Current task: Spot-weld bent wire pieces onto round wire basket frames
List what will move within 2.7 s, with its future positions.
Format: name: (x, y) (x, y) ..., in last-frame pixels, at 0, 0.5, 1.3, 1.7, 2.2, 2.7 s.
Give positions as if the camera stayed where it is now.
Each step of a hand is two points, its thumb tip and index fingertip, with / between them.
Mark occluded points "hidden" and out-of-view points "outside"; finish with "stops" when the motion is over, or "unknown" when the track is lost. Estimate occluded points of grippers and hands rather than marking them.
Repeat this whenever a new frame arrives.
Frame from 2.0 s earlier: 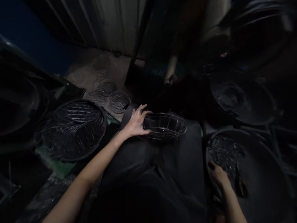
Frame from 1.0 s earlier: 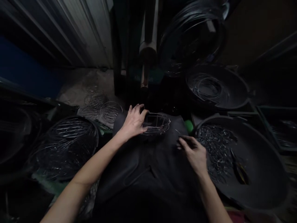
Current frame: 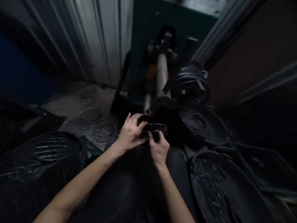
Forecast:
round wire basket with straight crossbars: (152, 132) (152, 126) (150, 122) (152, 121) (138, 157) (111, 163)
small bent wire piece: (159, 138) (150, 124) (149, 121) hidden hidden hidden
left hand: (143, 135)/(145, 122) (143, 132)/(146, 120) (142, 127)/(144, 115) (143, 126)/(144, 113) (117, 170)/(126, 167) (75, 188)/(84, 191)
right hand: (149, 131)/(150, 132) (150, 128)/(150, 129) (148, 125)/(148, 125) (151, 129)/(152, 126) (198, 172)/(198, 169) (133, 147)/(133, 143)

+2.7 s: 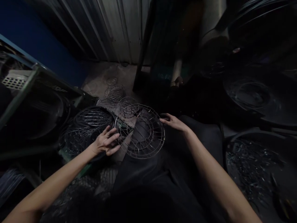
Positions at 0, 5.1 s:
round wire basket with straight crossbars: (140, 131) (245, 103)
left hand: (115, 144)/(121, 146) (169, 77)/(167, 81)
right hand: (160, 120)/(159, 116) outside

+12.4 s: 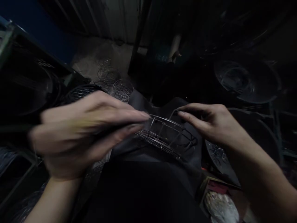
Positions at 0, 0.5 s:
round wire basket with straight crossbars: (165, 134) (174, 136)
right hand: (182, 113)/(175, 112) (177, 116)/(169, 116)

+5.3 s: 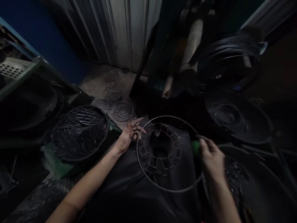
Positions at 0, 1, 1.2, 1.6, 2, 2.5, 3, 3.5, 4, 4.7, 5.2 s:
round wire basket frame with open center: (160, 149) (159, 145) (162, 148) (166, 151) (161, 153) (162, 150) (172, 149) (176, 168) (181, 173) (182, 176) (183, 183)
large thin wire ring: hidden (159, 147) (160, 149) (163, 151) (160, 153) (160, 151) (167, 148) (171, 167) (175, 171) (176, 173) (177, 179)
left hand: (134, 122)/(144, 119) (136, 132)/(139, 128) (138, 128)/(140, 125) (148, 126)/(152, 125) unknown

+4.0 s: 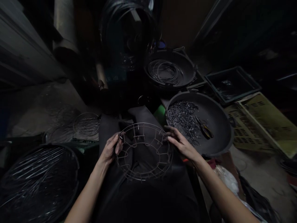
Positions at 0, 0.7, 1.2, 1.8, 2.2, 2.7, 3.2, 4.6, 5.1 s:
round wire basket frame with open center: (144, 152) (146, 154) (149, 158) (145, 163) (129, 141) (129, 140) (130, 139) (130, 135) (135, 152)
large thin wire ring: (144, 151) (146, 152) (148, 157) (145, 158) (130, 139) (130, 138) (131, 137) (128, 132) (136, 149)
left hand: (120, 135)/(124, 135) (122, 137)/(127, 136) (126, 139)/(131, 139) (118, 135)/(125, 135) (105, 128)/(106, 134) (106, 127)/(108, 132) (107, 127)/(108, 133) unknown
right hand: (168, 136)/(163, 130) (167, 136)/(161, 132) (172, 141)/(165, 137) (168, 137)/(161, 132) (137, 113)/(135, 112) (150, 128)/(148, 120) (155, 135)/(152, 128) (161, 141)/(155, 135) (164, 145)/(160, 139)

